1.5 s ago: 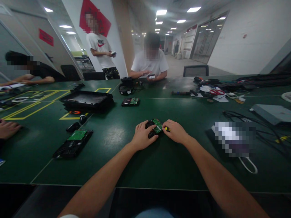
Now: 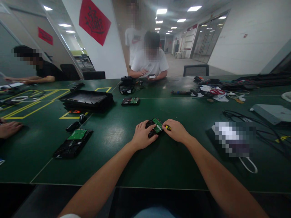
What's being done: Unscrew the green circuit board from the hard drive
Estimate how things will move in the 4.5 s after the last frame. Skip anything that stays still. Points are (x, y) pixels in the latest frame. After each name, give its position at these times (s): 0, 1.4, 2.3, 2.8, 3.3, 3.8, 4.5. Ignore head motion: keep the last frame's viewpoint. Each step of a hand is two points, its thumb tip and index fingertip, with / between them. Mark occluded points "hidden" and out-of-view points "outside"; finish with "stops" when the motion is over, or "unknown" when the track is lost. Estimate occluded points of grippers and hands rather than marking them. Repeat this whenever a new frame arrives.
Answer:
yellow and black screwdriver: (168, 128) (181, 110) (180, 114) (179, 115) (175, 115) stops
hard drive with green circuit board: (154, 127) (160, 125) stops
right hand: (163, 127)/(163, 127) (184, 100)/(180, 107) (184, 107)/(178, 112) (183, 107)/(178, 112) (179, 107)/(173, 110) (179, 107)/(173, 110) (179, 107)/(170, 110)

